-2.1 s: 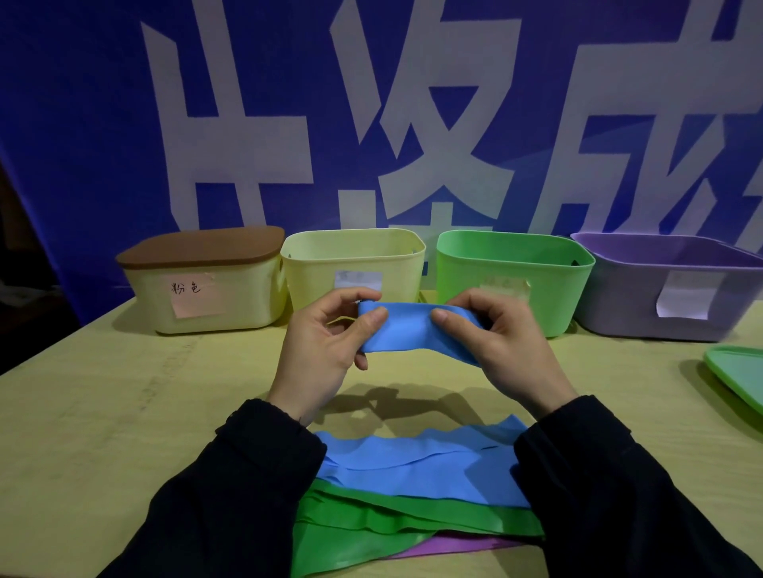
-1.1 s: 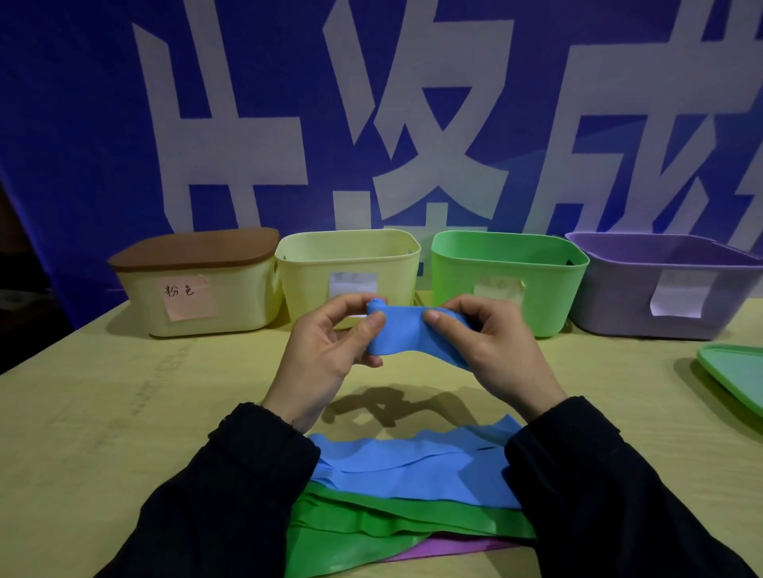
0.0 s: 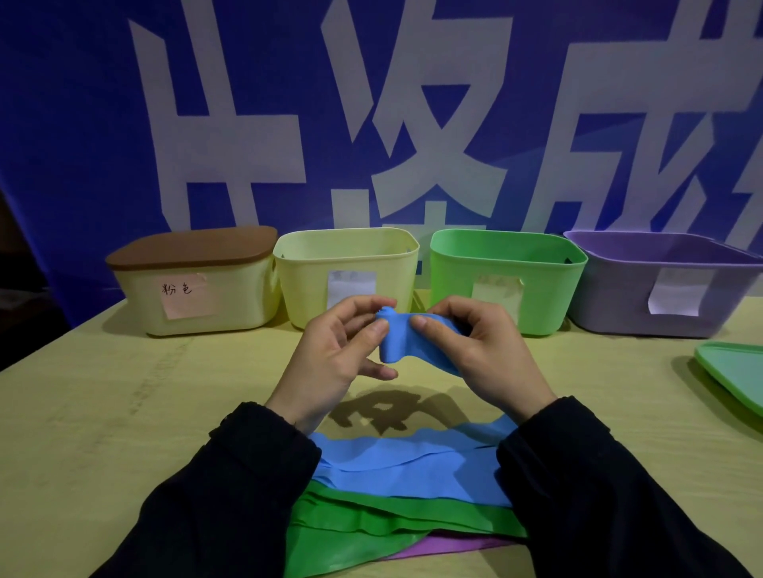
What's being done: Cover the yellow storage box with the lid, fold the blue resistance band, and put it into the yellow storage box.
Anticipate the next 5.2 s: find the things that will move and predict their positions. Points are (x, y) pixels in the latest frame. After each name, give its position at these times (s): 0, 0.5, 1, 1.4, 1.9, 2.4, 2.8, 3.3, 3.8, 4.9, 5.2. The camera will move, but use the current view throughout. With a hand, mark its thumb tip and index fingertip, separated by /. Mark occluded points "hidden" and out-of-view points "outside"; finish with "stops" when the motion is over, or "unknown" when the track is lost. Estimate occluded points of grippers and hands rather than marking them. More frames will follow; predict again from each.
blue resistance band: (405, 336) (405, 342) (408, 327) (411, 321) (410, 321) (409, 322) (406, 325) (405, 329) (401, 331) (403, 328) (399, 337)
left hand: (385, 323)/(394, 307) (386, 323)/(399, 308) (381, 320)/(371, 295) (377, 308)/(379, 280) (379, 312)/(380, 285) (384, 317)/(389, 292) (385, 320)/(381, 296) (392, 324)/(388, 298) (391, 320)/(389, 297) (387, 323)/(401, 299) (393, 325)/(405, 311)
right hand: (416, 318)/(426, 336) (408, 324)/(425, 340) (427, 320)/(431, 313) (437, 314)/(438, 306) (439, 308)/(431, 306) (429, 311)/(425, 307) (424, 313)/(422, 313) (418, 318)/(418, 318) (415, 323)/(414, 321) (407, 328)/(421, 325) (397, 340)/(417, 340)

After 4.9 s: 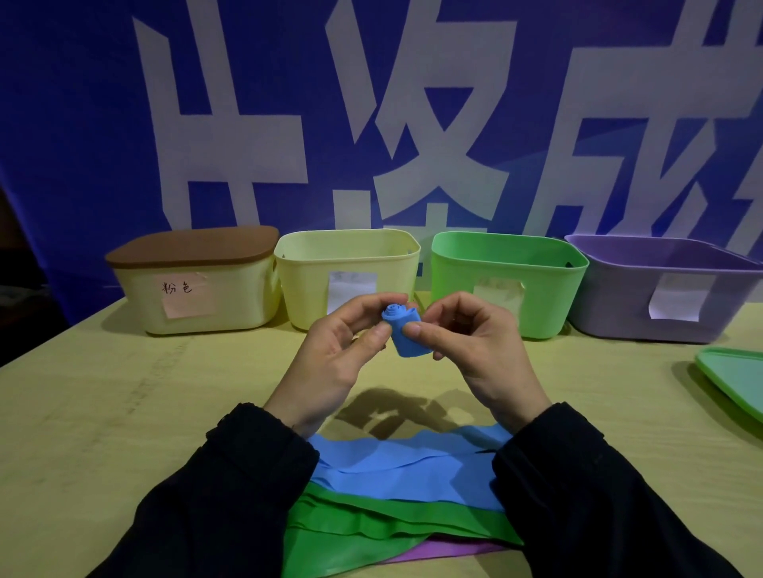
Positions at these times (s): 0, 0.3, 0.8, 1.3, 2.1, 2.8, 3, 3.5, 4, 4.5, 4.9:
blue resistance band: (404, 330) (400, 339) (395, 311) (360, 249) hidden hidden hidden hidden hidden hidden hidden
blue resistance band: (405, 449) (405, 449) (405, 449) (405, 449) (405, 449) (405, 449) (305, 474) (364, 358) (361, 349) (369, 369) (371, 373)
left hand: (389, 325)/(403, 301) (394, 327)/(407, 313) (382, 311)/(386, 294) (348, 253)/(349, 244) (332, 245)/(332, 245) (271, 421)/(226, 442) (270, 430)/(261, 421) (335, 256)/(339, 233) (368, 228)/(368, 204) (378, 297)/(381, 301) (374, 333)/(379, 317)
right hand: (408, 331)/(423, 327) (398, 342)/(418, 342) (403, 331)/(413, 317) (369, 261)/(379, 249) (354, 242)/(353, 245) (307, 364)/(308, 366) (305, 375)/(304, 377) (329, 273)/(330, 262) (381, 224)/(376, 242) (394, 305)/(393, 306) (389, 338)/(391, 330)

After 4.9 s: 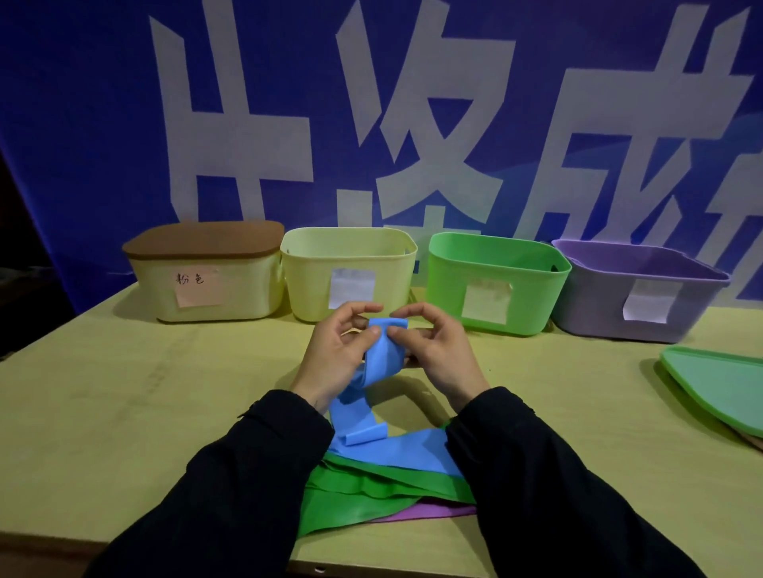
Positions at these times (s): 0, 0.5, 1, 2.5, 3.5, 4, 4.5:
blue resistance band: (374, 364) (375, 366) (371, 369) (366, 365) (374, 353) (377, 352) (383, 350)
left hand: (377, 328)/(382, 313) (375, 328)/(385, 321) (382, 325)/(382, 312) (386, 326)/(382, 313) (390, 294)/(389, 284) (381, 285)/(379, 278) (375, 287)/(379, 280)
right hand: (390, 332)/(392, 325) (396, 323)/(399, 326) (391, 325)/(390, 323) (395, 325)/(394, 317) (401, 293)/(398, 288) (400, 290)/(401, 281) (404, 291)/(402, 281)

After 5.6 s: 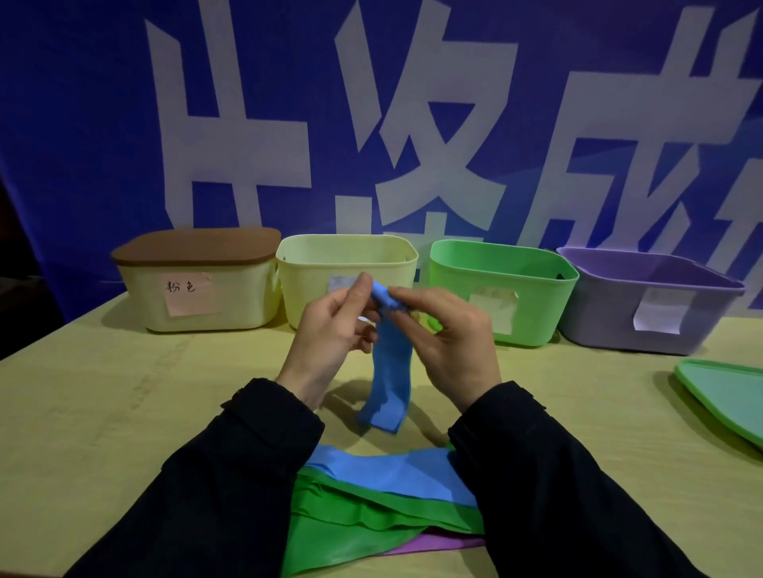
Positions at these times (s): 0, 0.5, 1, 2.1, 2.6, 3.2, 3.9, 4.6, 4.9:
blue resistance band: (391, 355) (404, 326) (411, 327) (407, 338) (403, 329) stops
left hand: (370, 278)/(384, 306) (386, 304)/(387, 300) (380, 298)/(381, 282) (370, 291)/(374, 278) (356, 283)/(357, 264) (369, 291)/(376, 274) (357, 288)/(360, 272) (349, 282)/(350, 263) (358, 289)/(362, 271)
right hand: (396, 310)/(395, 290) (398, 301)/(404, 305) (402, 303)/(399, 308) (388, 324)/(390, 300) (395, 319)/(397, 328) (393, 316)/(393, 317) (397, 324)/(384, 310) (399, 321)/(389, 318) (397, 317)/(394, 318)

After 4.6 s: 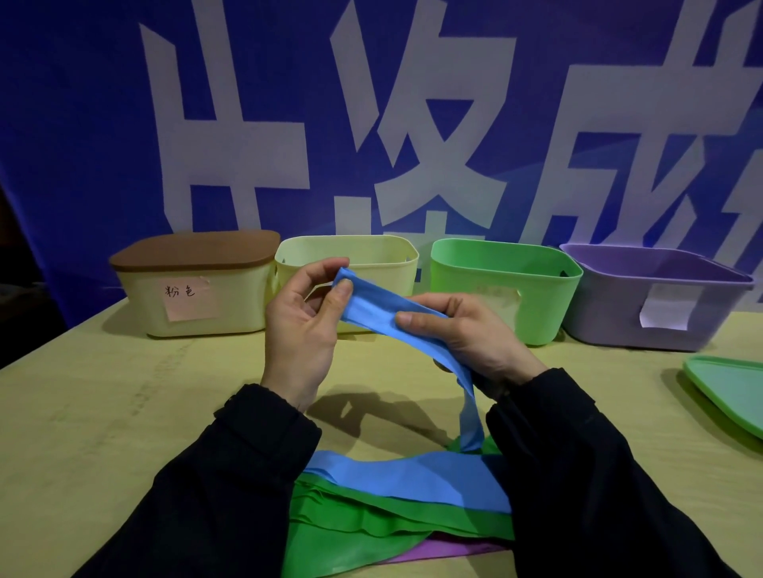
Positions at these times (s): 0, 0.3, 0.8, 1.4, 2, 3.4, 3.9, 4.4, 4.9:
left hand: (347, 283)/(348, 265) (356, 291)/(360, 273) (364, 291)/(377, 279) (367, 295)/(373, 276) (376, 296)/(382, 286) (379, 296)/(389, 282) (380, 306)/(394, 285) (380, 306)/(378, 286) (385, 308)/(392, 291)
right hand: (399, 322)/(389, 320) (397, 319)/(393, 320) (388, 318)/(391, 318) (394, 316)/(398, 325) (395, 313)/(400, 320) (400, 303)/(402, 306) (401, 301)/(414, 311) (400, 308)/(406, 311) (399, 308)/(404, 314)

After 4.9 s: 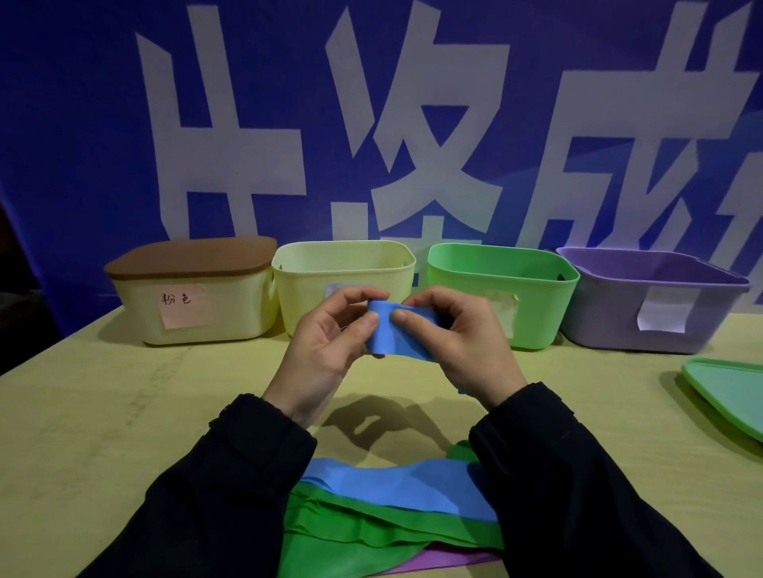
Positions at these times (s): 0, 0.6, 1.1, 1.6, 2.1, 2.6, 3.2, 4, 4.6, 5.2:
blue resistance band: (398, 333) (398, 330) (396, 320) (401, 319) (405, 319) (404, 322) (399, 326) stops
left hand: (381, 314)/(388, 297) (385, 316)/(379, 290) (350, 301)/(350, 283) (353, 302)/(366, 284) (361, 308)/(373, 291) (374, 313)/(384, 293) (376, 314)/(389, 296) (390, 322)/(384, 301) (388, 321)/(379, 301) (394, 323)/(391, 307)
right hand: (395, 314)/(401, 320) (401, 312)/(413, 322) (425, 327)/(434, 331) (430, 313)/(438, 304) (433, 307)/(436, 307) (427, 308)/(429, 307) (417, 312)/(419, 314) (407, 318)/(405, 317) (406, 321)/(405, 315) (402, 325)/(412, 318)

